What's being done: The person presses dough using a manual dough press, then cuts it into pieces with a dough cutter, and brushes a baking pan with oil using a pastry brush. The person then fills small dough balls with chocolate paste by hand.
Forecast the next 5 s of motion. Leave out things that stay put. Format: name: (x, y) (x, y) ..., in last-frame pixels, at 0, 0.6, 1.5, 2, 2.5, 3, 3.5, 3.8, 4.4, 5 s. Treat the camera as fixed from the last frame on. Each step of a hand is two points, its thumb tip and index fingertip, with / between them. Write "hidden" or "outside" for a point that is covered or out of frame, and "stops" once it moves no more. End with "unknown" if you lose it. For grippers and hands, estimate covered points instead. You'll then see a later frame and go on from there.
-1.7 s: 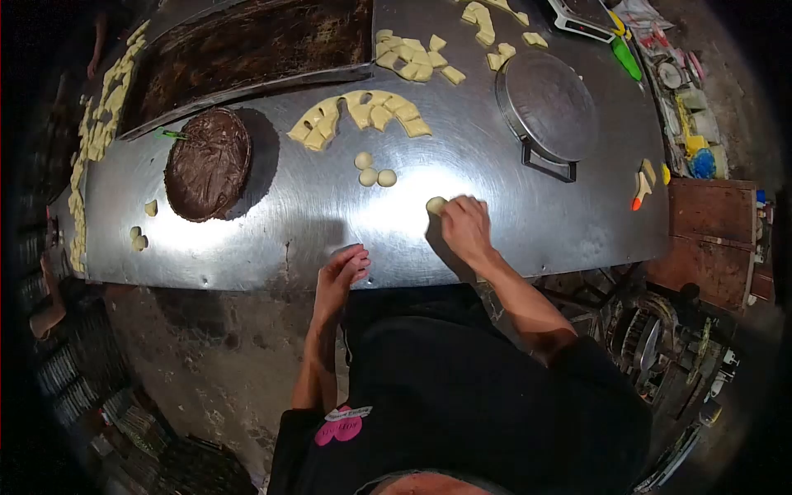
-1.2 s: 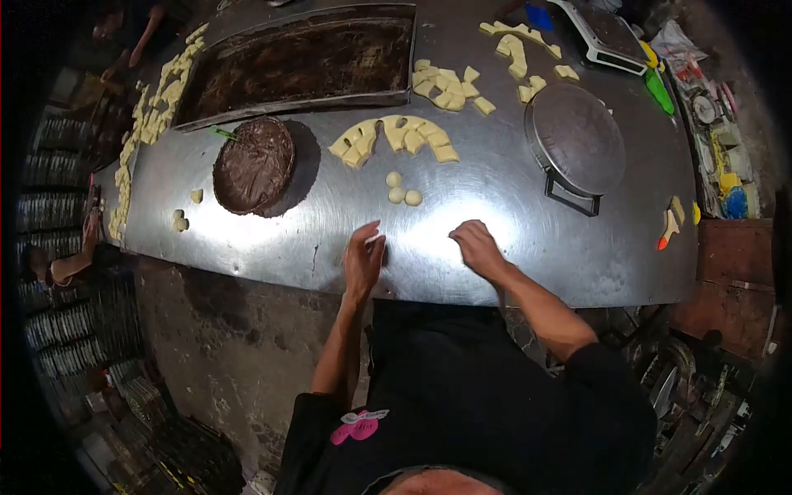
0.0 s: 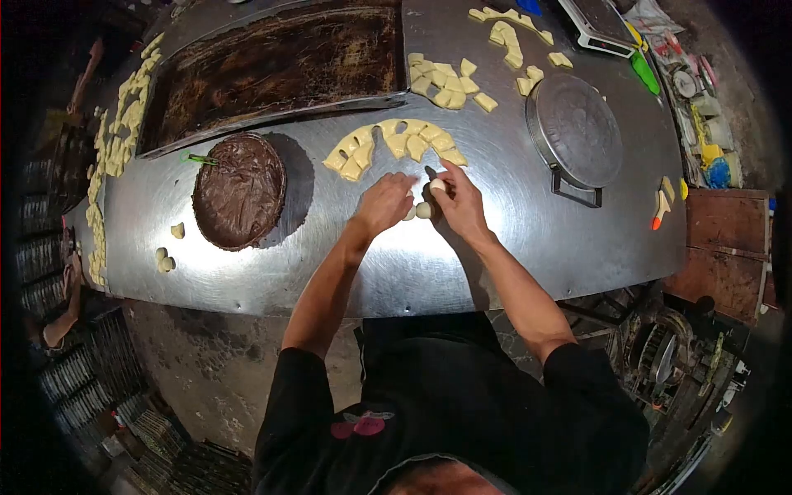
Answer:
cluster of dough balls: (418, 208) (427, 222) (378, 128) (350, 77) (353, 84) stops
small dough ball: hidden hidden hidden hidden hidden (447, 223) (430, 262) (385, 250) (313, 252) (249, 253)
left hand: (408, 199)/(415, 178) (431, 236)/(427, 182) (333, 330)/(327, 317) (279, 309)/(277, 296) (267, 308)/(267, 296) (438, 220)/(434, 210) (423, 261)/(424, 249) (376, 264)/(374, 244) (267, 307)/(267, 296) (250, 272)/(255, 255)
right hand: (435, 189)/(442, 160) (434, 235)/(435, 191) (422, 247)/(417, 238) (341, 89)/(346, 76) (435, 100)/(442, 99) (448, 208)/(454, 201) (440, 260)/(442, 253) (390, 248)/(377, 225) (257, 221)/(240, 220) (247, 250)/(234, 249)

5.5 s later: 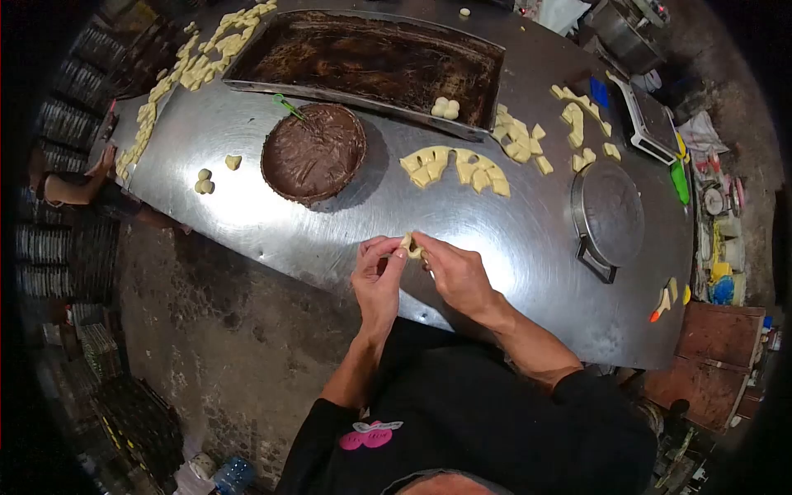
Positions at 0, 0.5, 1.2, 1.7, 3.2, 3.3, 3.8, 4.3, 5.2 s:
small dough ball: (412, 246) (382, 242) (476, 259) hidden (448, 223) stops
small dough ball: hidden hidden (419, 170) (423, 264) (435, 246) (448, 257) (425, 225) (324, 178) (409, 238)
left hand: (397, 250)/(400, 245) (371, 249)/(370, 228) (423, 191)/(423, 173) (421, 271)/(419, 263) (431, 249)/(433, 241) (442, 255)/(443, 245) (420, 260)/(410, 233) (304, 275)/(303, 262) (397, 247)/(395, 235)
right hand: (421, 263)/(418, 239) (391, 246)/(389, 234) (481, 275)/(480, 267) (474, 228)/(474, 228) (437, 251)/(436, 240) (454, 257)/(453, 253) (425, 225)/(432, 201) (331, 176)/(312, 175) (424, 247)/(415, 222)

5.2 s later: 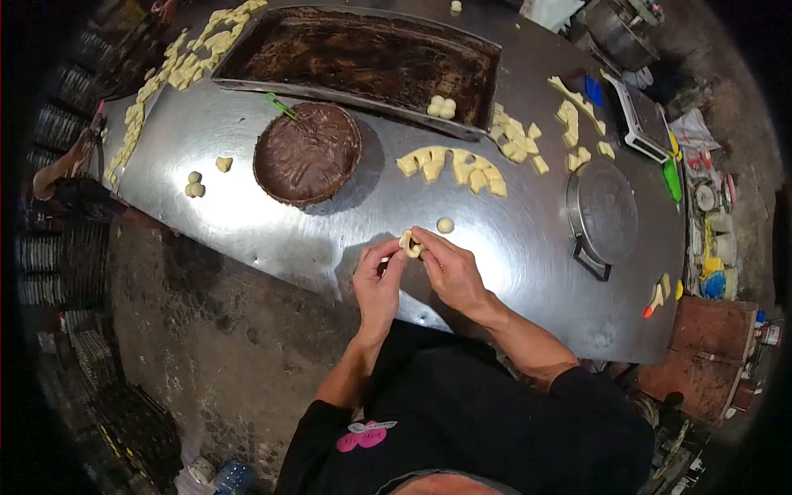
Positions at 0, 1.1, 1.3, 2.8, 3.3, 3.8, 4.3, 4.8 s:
small dough ball: (411, 244) hidden hidden (444, 225) (450, 227) (456, 230) stops
small dough ball: (407, 163) (434, 162) (437, 191) (419, 253) (462, 256) (383, 215) (320, 184) (367, 229)
left hand: (399, 253)/(396, 240) (429, 170)/(430, 161) (426, 187)/(425, 186) (415, 253)/(413, 242) (448, 258)/(456, 243) (331, 270)/(328, 255) (305, 260)/(307, 248) (347, 241)/(351, 237)
right hand: (426, 252)/(417, 227) (481, 276)/(481, 273) (504, 248)/(506, 247) (448, 245)/(449, 225) (475, 255)/(468, 234) (325, 170)/(301, 153) (328, 182)/(309, 176) (388, 228)/(372, 213)

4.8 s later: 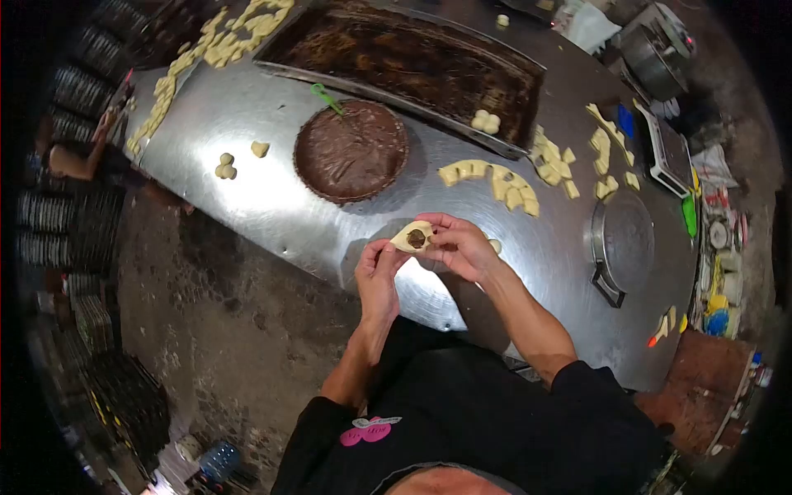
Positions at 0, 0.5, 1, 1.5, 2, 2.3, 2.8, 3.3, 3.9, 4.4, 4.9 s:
small dough ball: (413, 236) (438, 274) (415, 255) (522, 287) (518, 269) (515, 257) (511, 236) (499, 230) (486, 223) stops
pale dough piece: (448, 174) (448, 174) (448, 174) (448, 174) (448, 174) (448, 174) (448, 174) (453, 174) (476, 261) (507, 287) (416, 203)
left hand: (391, 245)/(395, 241) (430, 272)/(431, 259) (407, 251)/(415, 240) (482, 303)/(486, 294) (439, 316)/(438, 307) (431, 318)/(430, 308) (426, 229)/(424, 221) (451, 178)/(449, 174) (469, 261)/(474, 253) (500, 281)/(502, 271) (427, 273)/(419, 246)
right hand: (433, 237)/(418, 221) (453, 265)/(451, 255) (425, 254)/(425, 247) (528, 307)/(526, 299) (537, 259)/(539, 259) (553, 267)/(553, 266) (514, 235)/(524, 221) (474, 185)/(462, 167) (480, 267)/(482, 248) (521, 293)/(519, 281) (417, 210)/(420, 184)

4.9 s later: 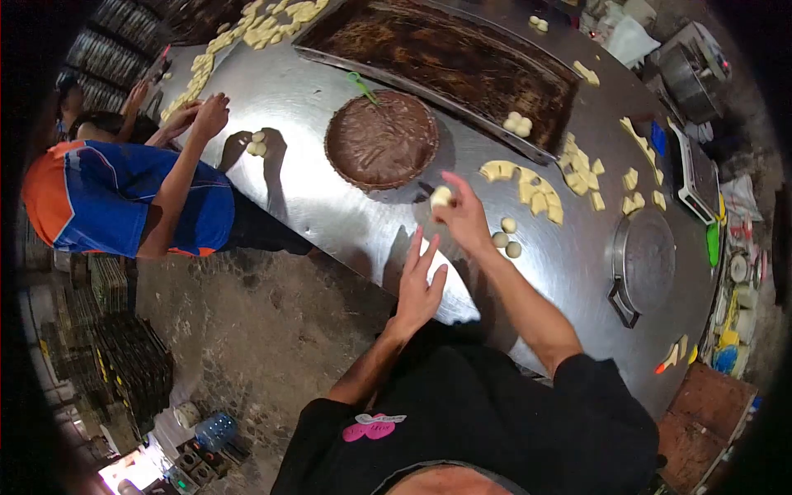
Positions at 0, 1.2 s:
pale dough piece: (441, 197) (440, 225)
left hand: (443, 266)/(438, 238) (417, 230)/(419, 223)
right hand: (440, 203)/(446, 178) (458, 227)/(447, 209)

